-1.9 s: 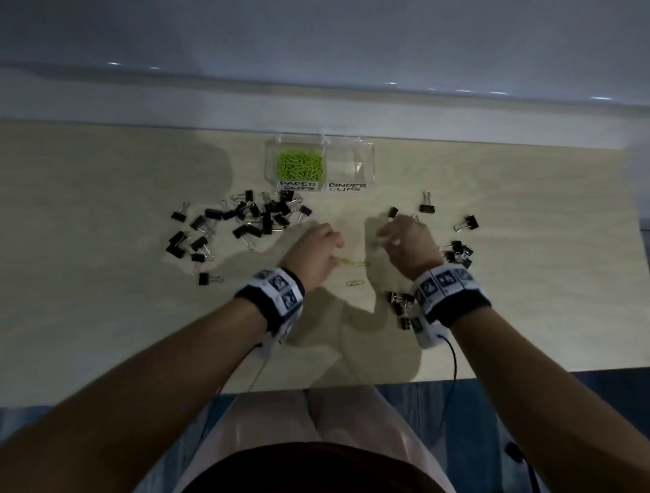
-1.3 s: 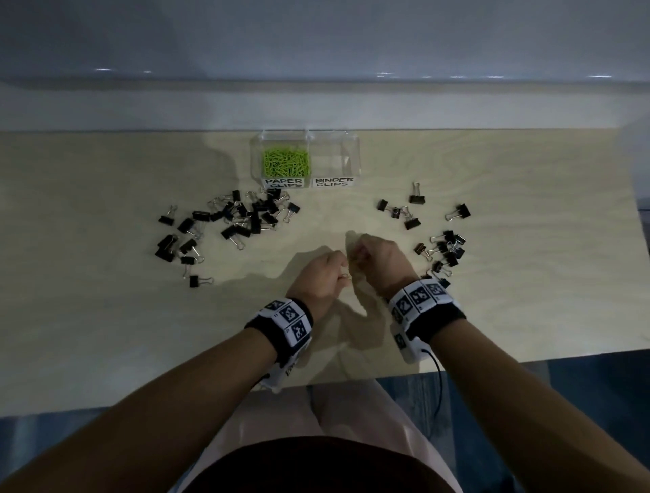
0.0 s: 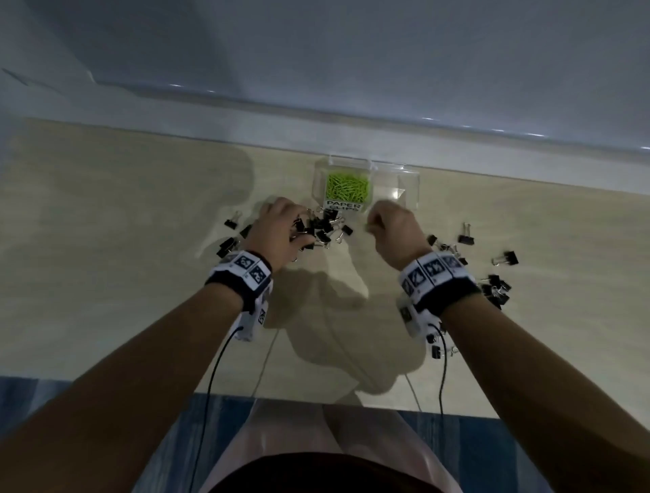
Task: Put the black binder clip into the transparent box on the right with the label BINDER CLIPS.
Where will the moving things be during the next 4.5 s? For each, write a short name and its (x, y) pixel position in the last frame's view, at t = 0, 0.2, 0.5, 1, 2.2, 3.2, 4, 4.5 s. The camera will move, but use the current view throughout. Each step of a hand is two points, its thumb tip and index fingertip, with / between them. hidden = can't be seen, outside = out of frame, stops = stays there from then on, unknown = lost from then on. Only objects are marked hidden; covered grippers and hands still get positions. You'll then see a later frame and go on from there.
green paper clip: (368, 224) (349, 188) hidden hidden hidden hidden hidden hidden
left hand: (311, 235)/(304, 211) (323, 257)/(322, 217) (317, 246)/(319, 231) (354, 231)/(344, 226) (309, 266)/(315, 229) (366, 214)/(366, 211) (317, 274)/(319, 255) (249, 298)/(248, 283)
right hand: (374, 228)/(373, 229) (352, 189)/(352, 176) (334, 245)/(317, 221) (364, 264)/(364, 264) (342, 263)/(335, 244) (399, 210)/(400, 200) (347, 262)/(342, 255) (331, 259)/(327, 253)

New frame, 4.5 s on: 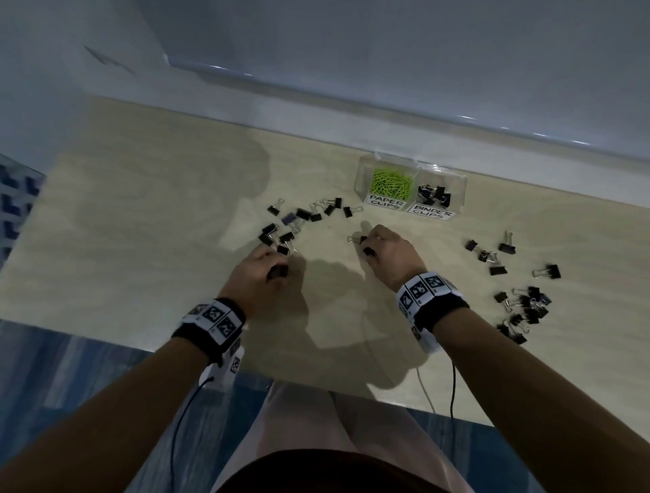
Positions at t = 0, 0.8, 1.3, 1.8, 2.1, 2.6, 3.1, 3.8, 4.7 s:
black binder clip: (279, 270) (436, 186) hidden hidden hidden hidden hidden hidden hidden
black binder clip: hidden hidden hidden (301, 239) (324, 250) (407, 187) (387, 191) stops
black binder clip: hidden hidden hidden (333, 231) (372, 247) (439, 194) hidden hidden hidden
black binder clip: hidden hidden hidden hidden hidden hidden (354, 261) (410, 211) hidden
black binder clip: hidden hidden hidden hidden hidden hidden (369, 258) (443, 233) hidden
left hand: (286, 283)/(285, 269) (440, 192)/(437, 180) (283, 248)/(275, 209) (293, 247)/(288, 235) (315, 248)/(316, 244) (422, 196)/(423, 176) (356, 270)/(355, 251) (421, 228)/(415, 214) (286, 215)/(288, 207)
right hand: (369, 253)/(365, 248) (461, 189)/(464, 176) (330, 229)/(307, 200) (333, 235)/(326, 224) (373, 251)/(370, 242) (444, 201)/(441, 187) (365, 264)/(359, 242) (433, 237)/(440, 229) (356, 222)/(346, 207)

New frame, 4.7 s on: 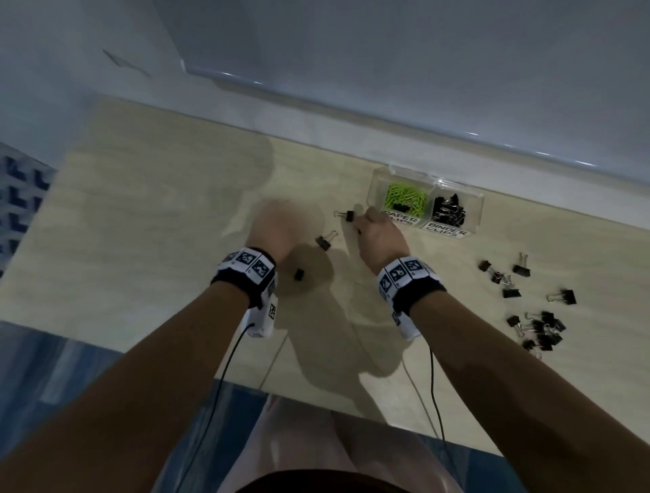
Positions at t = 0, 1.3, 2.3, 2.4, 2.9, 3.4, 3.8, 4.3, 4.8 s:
black binder clip: (511, 292) (511, 292) (511, 292) (511, 292) (480, 228) hidden hidden hidden hidden
black binder clip: (348, 215) (466, 211) hidden hidden hidden hidden hidden hidden hidden
black binder clip: (300, 274) (340, 244) hidden hidden hidden hidden hidden hidden hidden
black binder clip: hidden hidden hidden hidden (521, 309) (524, 230) hidden hidden hidden
black binder clip: hidden hidden hidden hidden hidden hidden (477, 357) (433, 293) (466, 205)
left hand: (297, 227)/(299, 218) (342, 248)/(338, 240) (502, 290)/(509, 269) (505, 287)/(504, 271) (488, 232)/(484, 222) (485, 358)/(488, 335) (472, 368)/(459, 359) (432, 300)/(435, 302) (470, 213)/(475, 212)
right hand: (368, 237)/(358, 221) (464, 216)/(463, 208) (570, 299)/(557, 290) (569, 303)/(557, 291) (510, 314)/(521, 307) (501, 235)/(520, 231) (503, 285)/(493, 272) (496, 295)/(497, 289) (518, 279)/(521, 257)

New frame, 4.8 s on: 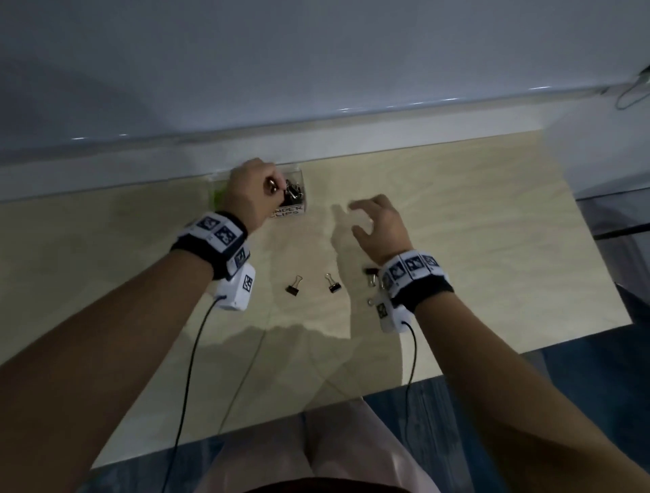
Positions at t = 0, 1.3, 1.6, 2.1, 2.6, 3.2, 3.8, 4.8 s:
black binder clip: hidden (305, 269) (287, 265) (278, 193) hidden hidden hidden hidden
black binder clip: hidden hidden hidden hidden (321, 261) (302, 259) (274, 177) hidden
black binder clip: hidden hidden (340, 290) (340, 290) (340, 290) (340, 290) (340, 290) (328, 296)
black binder clip: hidden hidden hidden hidden hidden (337, 262) (324, 248) (269, 237)
black binder clip: hidden hidden hidden hidden hidden hidden (328, 269) (346, 253)
left hand: (281, 191)/(284, 188) (302, 274)/(308, 264) (291, 268)/(293, 262) (287, 197)/(283, 183) (325, 282)/(328, 249) (299, 267)/(304, 259) (279, 179)/(280, 172) (322, 310)/(313, 306)
right hand: (355, 229)/(351, 209) (336, 283)/(337, 267) (329, 251)/(334, 243) (328, 194)/(323, 177) (353, 276)/(349, 243) (332, 269)/(329, 263) (336, 257)/(334, 252) (344, 258)/(338, 254)

